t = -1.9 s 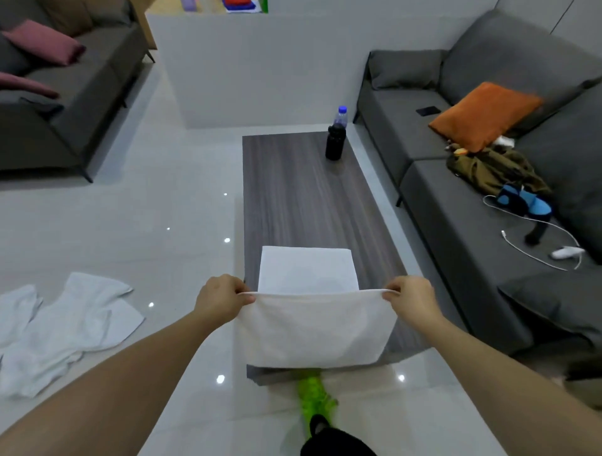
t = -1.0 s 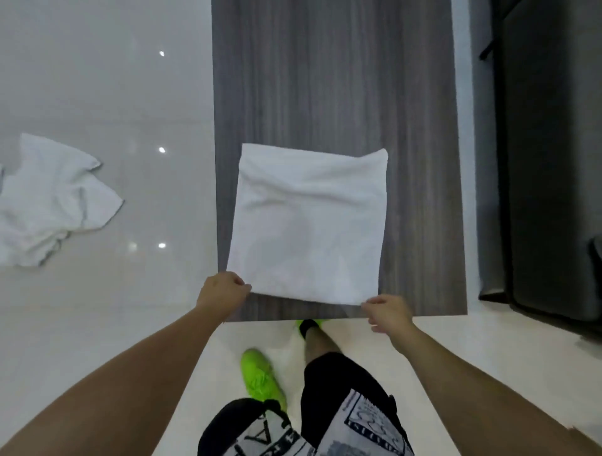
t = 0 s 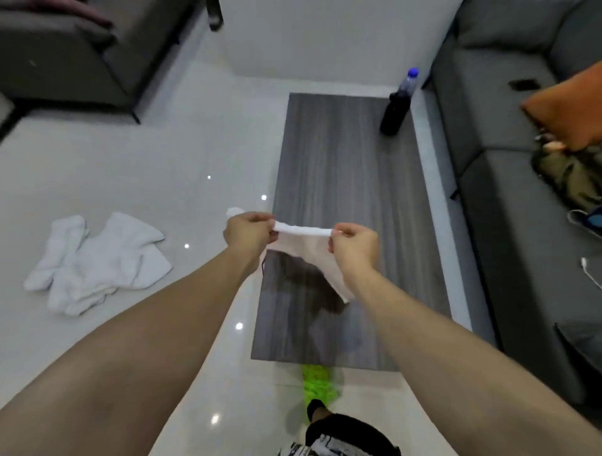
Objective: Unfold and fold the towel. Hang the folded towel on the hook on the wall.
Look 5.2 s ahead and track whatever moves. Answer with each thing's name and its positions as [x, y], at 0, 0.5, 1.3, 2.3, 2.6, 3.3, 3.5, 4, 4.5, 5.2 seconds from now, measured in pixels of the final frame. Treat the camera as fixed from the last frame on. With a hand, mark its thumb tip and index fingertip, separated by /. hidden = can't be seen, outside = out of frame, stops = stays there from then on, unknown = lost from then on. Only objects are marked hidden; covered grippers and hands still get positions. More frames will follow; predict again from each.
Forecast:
white towel: [309, 249] [55, 235] hidden hidden hidden hidden hidden hidden hidden hidden
left hand: [274, 228]/[274, 218] outside unknown
right hand: [333, 235]/[331, 228] outside unknown

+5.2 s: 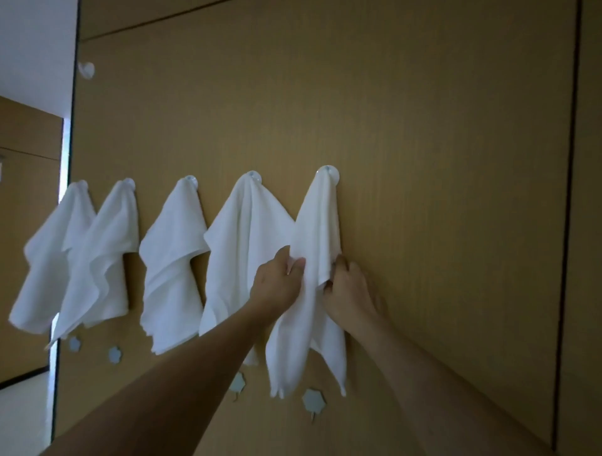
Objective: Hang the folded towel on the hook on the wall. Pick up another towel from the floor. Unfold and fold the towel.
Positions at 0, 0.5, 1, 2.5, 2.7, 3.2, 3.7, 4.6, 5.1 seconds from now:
white towel: [310, 287] [287, 285] hidden hidden hidden hidden hidden hidden hidden
left hand: [299, 255]/[291, 247] [115, 345]/[124, 318] unknown
right hand: [325, 278]/[339, 257] [192, 389]/[190, 392] unknown

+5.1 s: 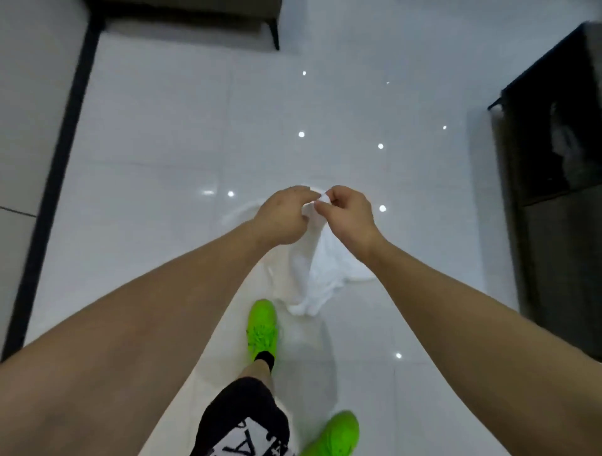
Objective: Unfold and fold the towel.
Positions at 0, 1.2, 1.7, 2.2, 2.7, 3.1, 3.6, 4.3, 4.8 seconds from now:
white towel: [303, 252] outside outside outside outside outside outside outside outside

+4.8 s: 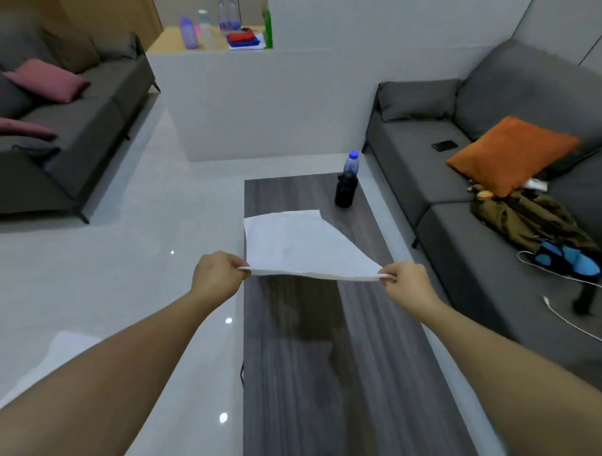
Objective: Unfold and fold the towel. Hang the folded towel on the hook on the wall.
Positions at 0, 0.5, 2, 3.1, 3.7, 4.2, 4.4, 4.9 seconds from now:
white towel: [301, 249] [297, 428] [305, 382] outside hidden hidden hidden hidden
left hand: [246, 267]/[247, 268] [230, 399]/[228, 393] outside outside unknown
right hand: [390, 281]/[378, 280] [396, 422]/[399, 431] outside [30, 171]/[33, 188] unknown

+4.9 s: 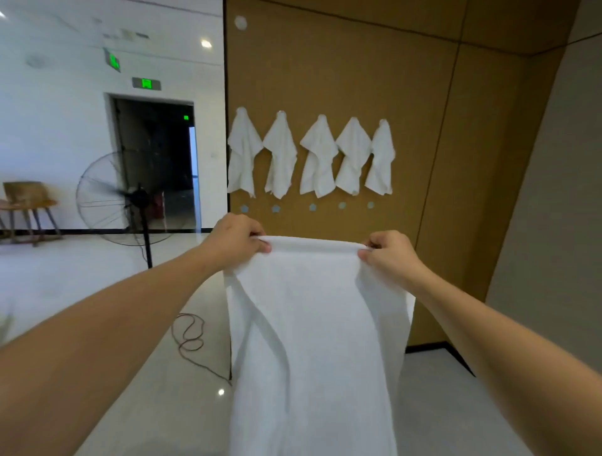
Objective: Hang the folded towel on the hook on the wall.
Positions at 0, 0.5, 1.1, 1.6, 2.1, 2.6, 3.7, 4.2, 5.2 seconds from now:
white towel: [318, 348] [251, 275] [241, 240] [246, 226] [243, 245] [243, 222] [242, 229] [244, 236] [232, 231]
left hand: [272, 246]/[266, 246] [221, 230]/[217, 227] [212, 214]/[221, 213] [229, 219]/[233, 210] [227, 237]/[230, 234] [229, 218]/[232, 208] [236, 223]/[238, 217] [241, 222]/[239, 223] [235, 228]/[236, 231]
right hand: [364, 252]/[374, 262] [279, 223]/[285, 226] [257, 213]/[258, 211] [257, 219]/[254, 215] [248, 238]/[249, 236] [253, 212]/[252, 208] [248, 219]/[245, 217] [246, 227]/[246, 232] [250, 227]/[247, 229]

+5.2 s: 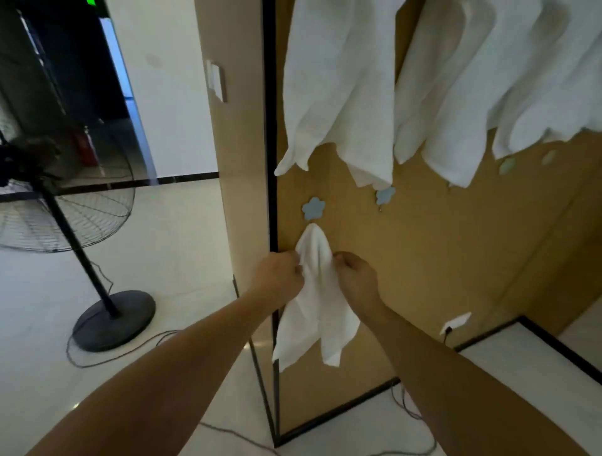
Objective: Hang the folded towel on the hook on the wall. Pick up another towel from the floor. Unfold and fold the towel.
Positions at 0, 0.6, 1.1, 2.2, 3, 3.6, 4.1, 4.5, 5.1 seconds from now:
left hand: [297, 262]/[298, 266] [600, 376]/[575, 364] unknown
right hand: [341, 257]/[329, 261] outside unknown

